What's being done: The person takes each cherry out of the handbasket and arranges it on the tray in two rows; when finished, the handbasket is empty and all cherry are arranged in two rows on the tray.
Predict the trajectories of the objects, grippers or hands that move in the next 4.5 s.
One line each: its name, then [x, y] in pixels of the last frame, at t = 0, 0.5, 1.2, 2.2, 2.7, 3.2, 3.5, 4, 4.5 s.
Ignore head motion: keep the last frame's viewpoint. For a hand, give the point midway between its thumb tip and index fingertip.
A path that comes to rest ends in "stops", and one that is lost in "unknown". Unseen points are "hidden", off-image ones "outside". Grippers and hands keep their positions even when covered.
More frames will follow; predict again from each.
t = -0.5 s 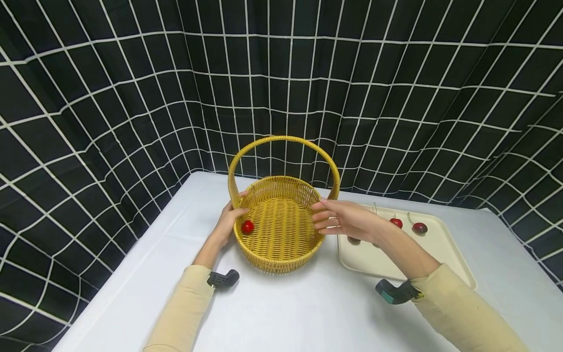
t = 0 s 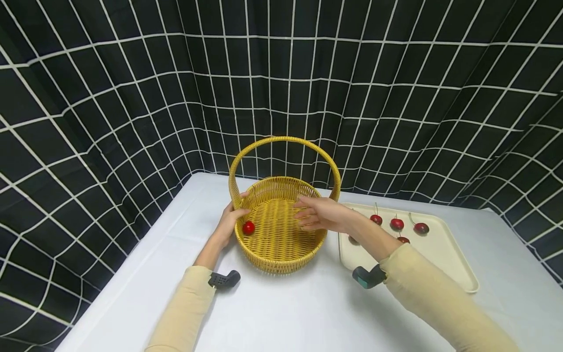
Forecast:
red cherry: [249, 228] [249, 228] [249, 228] [247, 234] [248, 236] [248, 234] [251, 233] [266, 228] [280, 218]
right hand: [301, 202] [283, 216] [267, 215] [255, 230] [251, 236] [252, 238] [254, 238] [269, 230] [284, 217]

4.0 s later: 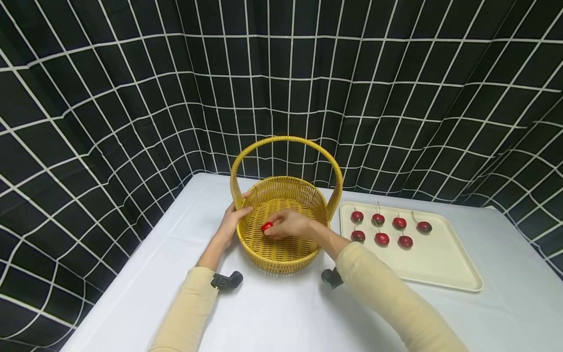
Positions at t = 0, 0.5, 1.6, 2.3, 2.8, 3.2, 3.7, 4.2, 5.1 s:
red cherry: [267, 228] [282, 218] [302, 217] [328, 229] [350, 239] [382, 240] [413, 242] [428, 248] [429, 247]
right hand: [271, 230] [286, 217] [307, 216] [332, 229] [357, 236] [388, 238] [422, 239] [433, 249] [439, 245]

